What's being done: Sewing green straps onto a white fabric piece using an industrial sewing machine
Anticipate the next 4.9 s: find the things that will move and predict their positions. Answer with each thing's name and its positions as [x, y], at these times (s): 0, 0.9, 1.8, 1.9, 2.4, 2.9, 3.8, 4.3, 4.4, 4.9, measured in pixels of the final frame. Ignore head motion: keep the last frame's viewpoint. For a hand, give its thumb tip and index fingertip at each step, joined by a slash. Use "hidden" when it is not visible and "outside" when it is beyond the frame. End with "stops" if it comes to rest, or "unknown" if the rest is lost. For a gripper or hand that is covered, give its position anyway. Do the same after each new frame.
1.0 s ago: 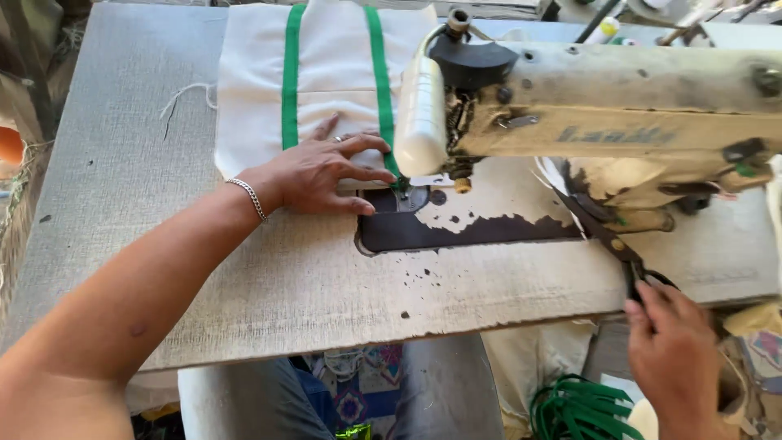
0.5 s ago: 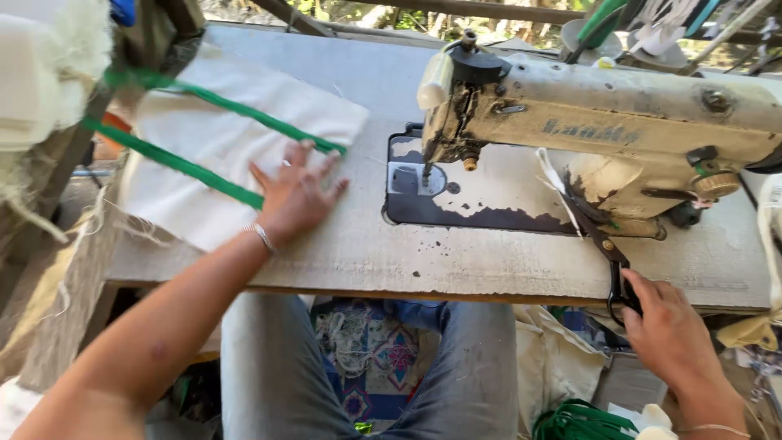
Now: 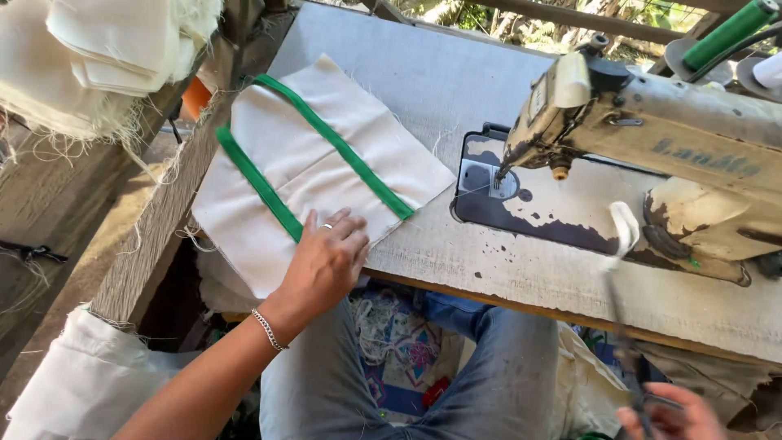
large black scissors: [629, 361] [428, 338] [394, 368] [380, 368] [410, 365] [393, 367] [419, 370] [390, 363] [385, 349] [423, 356]
narrow white fabric strip: [624, 229] [582, 258] stops
left hand: [368, 246]/[363, 248] [360, 236]/[360, 242] [311, 241]/[314, 249] [305, 247]/[307, 257] [300, 275]/[300, 287] [305, 285]/[303, 299] [347, 266]/[350, 263] [319, 258]/[321, 267] [326, 260]/[324, 270] [373, 275]/[344, 243]
right hand: [620, 415]/[649, 388] [475, 395]/[447, 364] [429, 399]/[406, 373] [448, 388]/[389, 373] [438, 384]/[422, 400] [463, 391]/[410, 370] [440, 395]/[415, 381] [452, 402]/[402, 365] [446, 384]/[396, 350] [460, 375]/[433, 415]

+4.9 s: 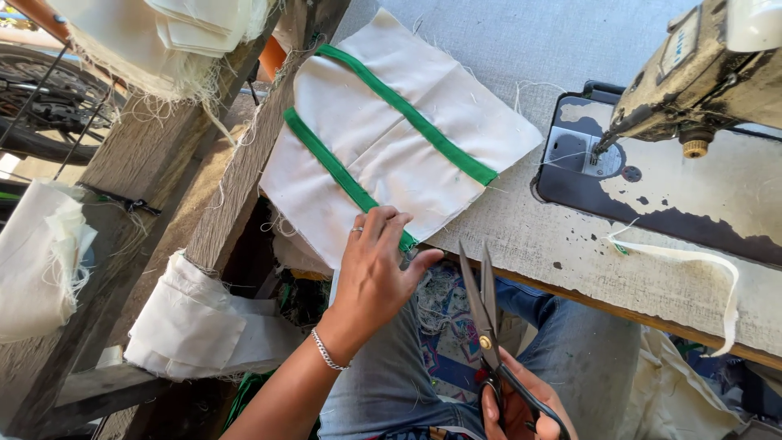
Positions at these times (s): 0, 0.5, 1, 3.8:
white fabric panel with green straps: [389, 137] [388, 141] [379, 146] outside
large black scissors: [485, 342] [469, 349] [465, 299] hidden
left hand: [439, 255]/[410, 217] [420, 247]/[417, 251] [415, 251]/[413, 253] unknown
right hand: [526, 368]/[492, 405] [526, 411]/[480, 354] [517, 365]/[475, 305] outside

